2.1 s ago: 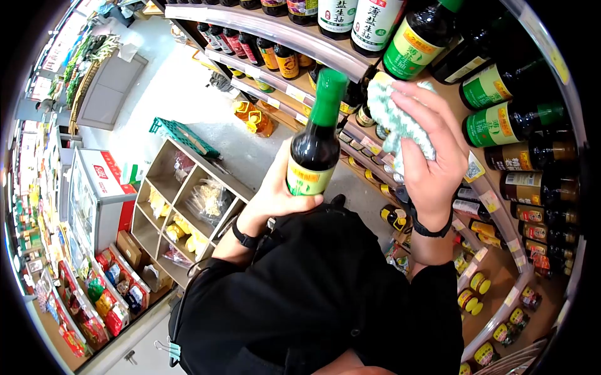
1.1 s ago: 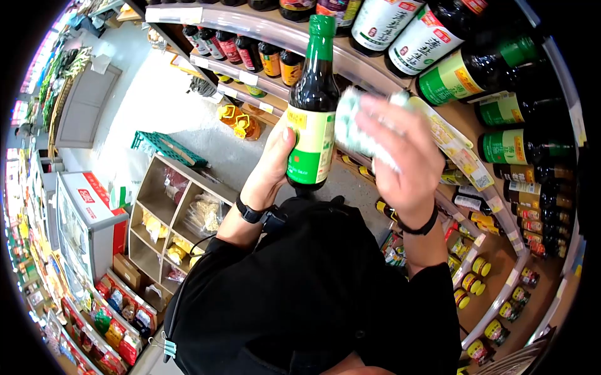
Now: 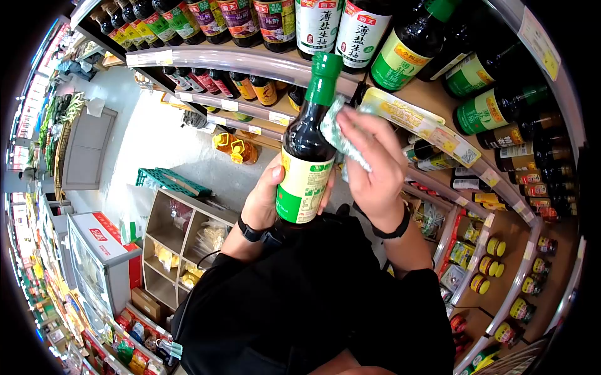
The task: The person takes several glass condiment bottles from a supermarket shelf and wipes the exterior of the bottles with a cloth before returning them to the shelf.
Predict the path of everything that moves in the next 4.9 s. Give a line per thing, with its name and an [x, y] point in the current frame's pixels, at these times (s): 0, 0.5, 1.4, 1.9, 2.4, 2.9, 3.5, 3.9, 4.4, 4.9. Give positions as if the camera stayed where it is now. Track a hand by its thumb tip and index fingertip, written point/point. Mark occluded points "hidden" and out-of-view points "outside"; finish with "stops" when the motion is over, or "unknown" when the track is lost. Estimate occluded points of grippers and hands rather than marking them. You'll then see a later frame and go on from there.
green-capped soy sauce bottle: [308, 152] [323, 152] [289, 140] [279, 136] [306, 161] [326, 190] [353, 175] [348, 137] [379, 134] [394, 146]
green and white cloth: [343, 136] [353, 97] [305, 203] [302, 213] [344, 177] [403, 212] [390, 222] [379, 210] [417, 189] [452, 222]
left hand: [275, 166]/[329, 154] [324, 184]/[327, 138] [256, 144]/[301, 129] [251, 140]/[302, 123] [266, 166]/[333, 130] [275, 200]/[354, 171] [293, 189]/[375, 123] [335, 205]/[354, 84] [338, 151]/[388, 86] [374, 158]/[385, 122]
right hand: [350, 139]/[337, 115] [377, 110]/[358, 79] [312, 211]/[298, 204] [307, 224]/[294, 218] [355, 179]/[336, 169] [407, 212]/[400, 200] [385, 217]/[378, 195] [383, 208]/[372, 186] [410, 193]/[423, 179] [444, 225]/[458, 225]

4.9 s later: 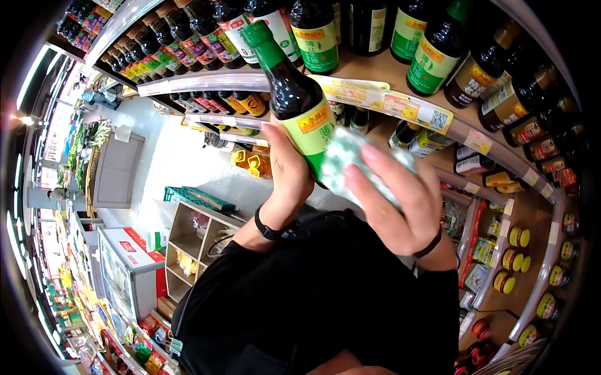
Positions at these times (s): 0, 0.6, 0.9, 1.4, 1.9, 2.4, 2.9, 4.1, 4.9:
green-capped soy sauce bottle: [302, 112] [296, 117] [320, 106] [366, 46] [375, 31] [370, 31] [366, 30] [361, 31] [361, 31]
green and white cloth: [357, 167] [351, 196] [380, 176] [397, 109] [389, 88] [385, 82] [384, 81] [474, 224] [454, 221]
left hand: [258, 121]/[305, 98] [248, 111]/[314, 100] [346, 143]/[333, 88] [389, 93]/[364, 16] [387, 57]/outside [372, 45]/outside [360, 42]/[371, 1] [442, 88]/[419, 31] [435, 89]/[419, 42]
right hand: [358, 176]/[352, 164] [350, 216]/[345, 205] [392, 178]/[378, 159] [405, 110]/[408, 61] [396, 81]/[398, 37] [388, 71]/[390, 36] [384, 69]/[388, 37] [479, 218]/[486, 194] [459, 220]/[461, 192]

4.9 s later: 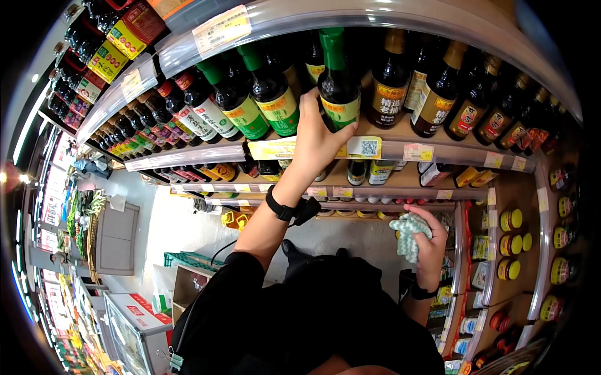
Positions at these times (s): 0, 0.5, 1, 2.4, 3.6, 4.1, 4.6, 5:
green-capped soy sauce bottle: [338, 91] [319, 114] [309, 200] [281, 208] [270, 210] [279, 204] [272, 220] [275, 228]
green and white cloth: [409, 234] [399, 234] [373, 220] [278, 188] [277, 195] [278, 229] [283, 190] [316, 162]
left hand: [352, 122]/[324, 86] [356, 141]/[344, 118] [308, 243]/[315, 191] [269, 216]/[280, 192] [266, 226]/[277, 197] [288, 228]/[263, 194] [286, 239]/[255, 199] [285, 254]/[263, 205]
right hand: [415, 232]/[409, 206] [406, 231]/[398, 206] [372, 216]/[375, 188] [284, 196]/[268, 186] [280, 203]/[264, 190] [286, 238]/[270, 227] [294, 200]/[271, 185] [315, 157]/[301, 142]

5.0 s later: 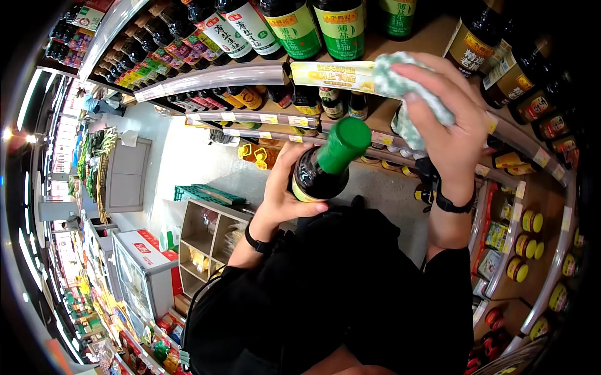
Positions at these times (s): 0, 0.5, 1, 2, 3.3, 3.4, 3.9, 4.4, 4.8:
green-capped soy sauce bottle: [322, 172] [295, 143] [285, 131] [316, 145] [271, 156] [253, 154] [257, 126] [251, 129] [276, 135]
green and white cloth: [409, 96] [328, 138] [343, 187] [312, 138] [299, 154] [305, 187] [319, 212] [348, 182] [316, 192]
left hand: [328, 205]/[308, 139] [270, 154]/[302, 121] [261, 139]/[311, 117] [313, 153]/[299, 117] [229, 160]/[296, 112] [210, 161]/[271, 107] [217, 127]/[282, 97] [213, 125]/[264, 92] [231, 117]/[288, 105]
right hand: [406, 90]/[397, 64] [332, 162]/[321, 136] [353, 180]/[339, 155] [322, 150]/[299, 129] [299, 165]/[284, 141] [304, 196]/[288, 177] [324, 219]/[302, 229] [347, 189]/[336, 185] [322, 209]/[307, 202]

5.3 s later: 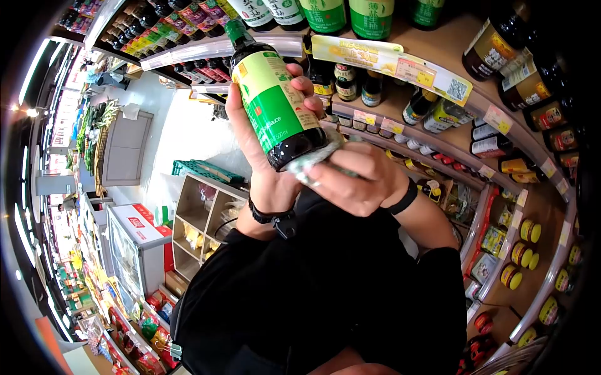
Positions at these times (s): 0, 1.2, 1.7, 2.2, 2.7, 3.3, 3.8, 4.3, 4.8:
green-capped soy sauce bottle: [271, 97] [245, 115] [327, 173] [369, 144] [376, 133] [385, 117] [421, 30] [431, 8] [441, 10]
green and white cloth: [317, 159] [388, 123] [387, 152] [423, 123] [413, 103] [425, 105] [481, 150] [473, 154] [472, 151]
left hand: [218, 83]/[284, 60] [205, 132]/[275, 116] [291, 187]/[344, 164] [368, 170]/[358, 120] [374, 160]/[360, 111] [367, 140]/[366, 87] [443, 85]/[389, 3] [452, 46]/outside [458, 42]/outside
right hand: [320, 177]/[306, 171] [387, 107]/[377, 70] [375, 128]/[345, 113] [420, 154]/[414, 124] [416, 118]/[409, 96] [429, 123]/[432, 99] [478, 160]/[484, 132] [470, 167]/[477, 140] [469, 163]/[478, 137]

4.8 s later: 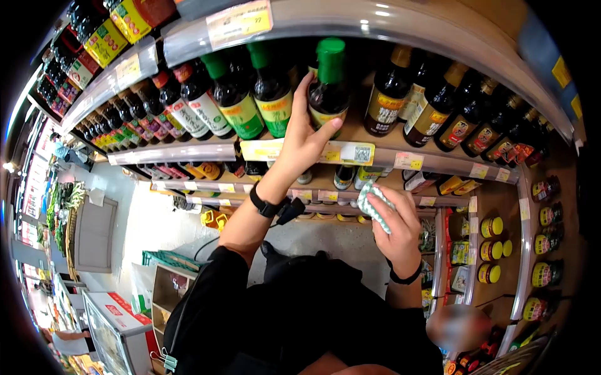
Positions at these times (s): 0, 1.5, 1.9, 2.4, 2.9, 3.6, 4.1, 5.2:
gold-capped dark soy sauce bottle: [389, 94] [389, 94] [389, 94] [389, 94] [383, 93] [352, 140] [306, 207] [398, 236]
green and white cloth: [374, 203] [382, 221] [387, 226] [393, 233] [397, 244] [391, 247] [374, 233] [445, 205]
left hand: [344, 120]/[317, 74] [365, 166]/[383, 134] [432, 239]/[439, 251] [401, 136]/[382, 80] [399, 119]/[372, 79] [385, 154]/[367, 109] [298, 237]/[312, 196] [395, 249]/[400, 225]
right hand: [378, 212]/[371, 192] [384, 226]/[381, 207] [388, 232]/[383, 214] [395, 237]/[393, 219] [398, 247]/[399, 229] [393, 250]/[392, 233] [380, 236]/[374, 216] [444, 202]/[437, 186]

